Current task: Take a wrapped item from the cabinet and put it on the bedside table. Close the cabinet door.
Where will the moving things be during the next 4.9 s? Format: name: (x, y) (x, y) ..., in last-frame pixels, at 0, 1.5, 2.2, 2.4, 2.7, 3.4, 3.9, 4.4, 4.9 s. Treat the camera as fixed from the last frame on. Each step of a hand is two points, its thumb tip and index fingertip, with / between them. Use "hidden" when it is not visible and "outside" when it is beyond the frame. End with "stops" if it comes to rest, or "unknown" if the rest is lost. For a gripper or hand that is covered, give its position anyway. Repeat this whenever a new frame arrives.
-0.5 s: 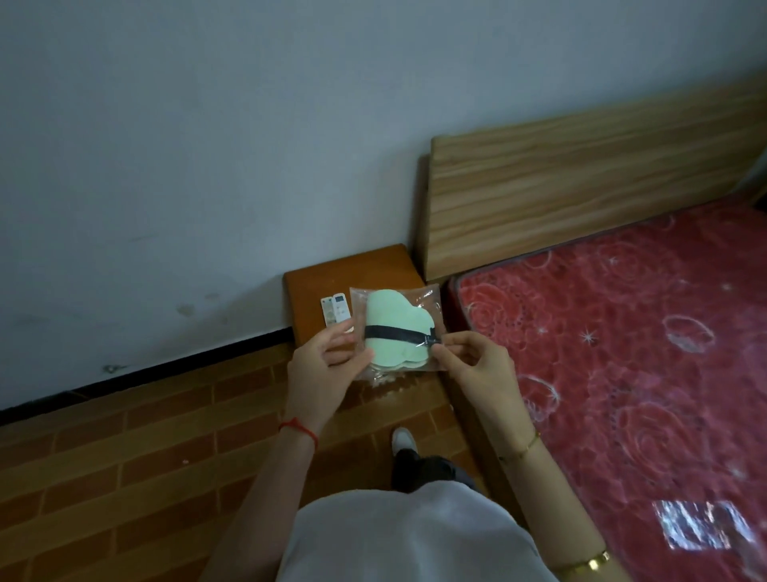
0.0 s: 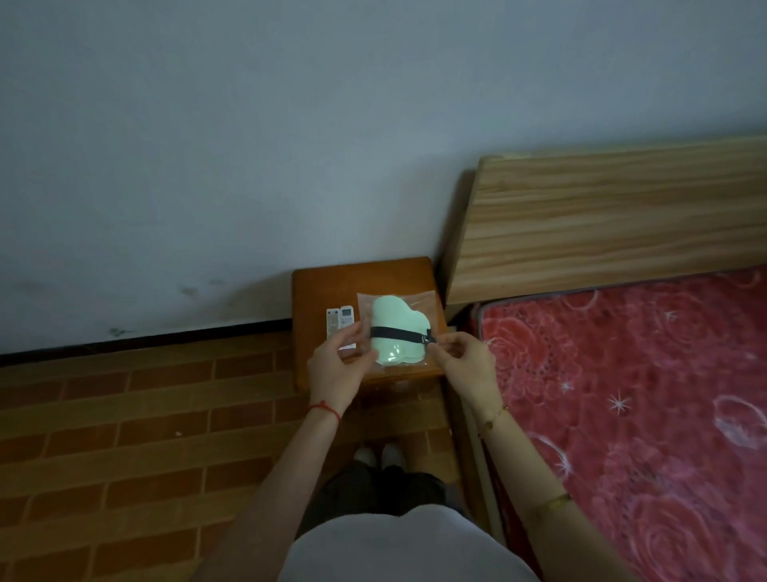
mint green flower-shaped item in clear plastic wrap: (399, 332) (382, 320) (381, 322) (381, 322) (381, 322) (381, 322) hidden hidden hidden
left hand: (375, 351)/(360, 322) (376, 328)/(364, 321) (324, 301)/(318, 277) (312, 310)/(305, 283) (289, 347)/(279, 316) (60, 509)/(28, 483) outside outside unknown
right hand: (432, 344)/(436, 338) (398, 329)/(403, 328) (400, 285)/(404, 270) (398, 290)/(400, 270) (390, 311)/(391, 285) (181, 384)/(169, 357) outside outside outside

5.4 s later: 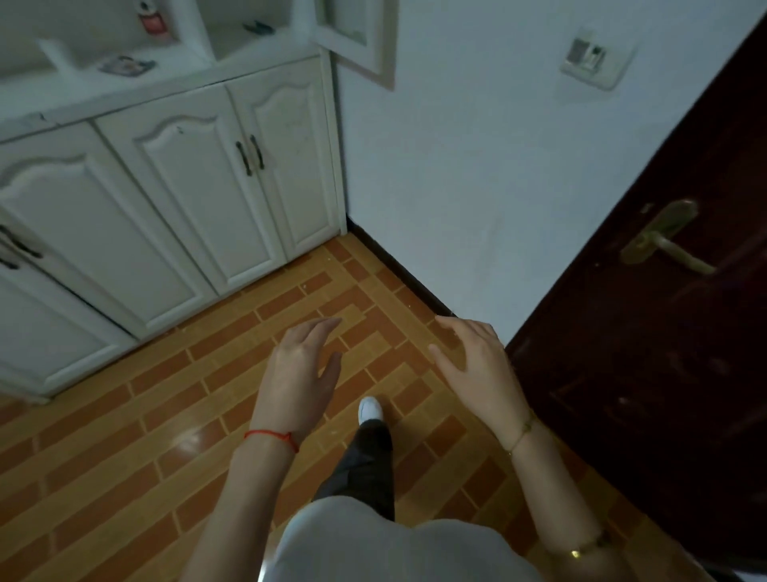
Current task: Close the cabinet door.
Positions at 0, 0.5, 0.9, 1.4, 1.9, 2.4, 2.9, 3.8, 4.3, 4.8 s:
white-framed glass cabinet door with stickers: (350, 24) (350, 24) (350, 24) (350, 24) outside outside outside outside outside outside
left hand: (339, 351)/(338, 318) (328, 165)/(327, 142) (331, 108)/(330, 89) (351, 13)/outside outside outside outside outside outside outside
right hand: (431, 344)/(435, 314) (391, 164)/(394, 150) (379, 105)/(383, 94) (383, 4)/outside outside outside outside outside outside outside

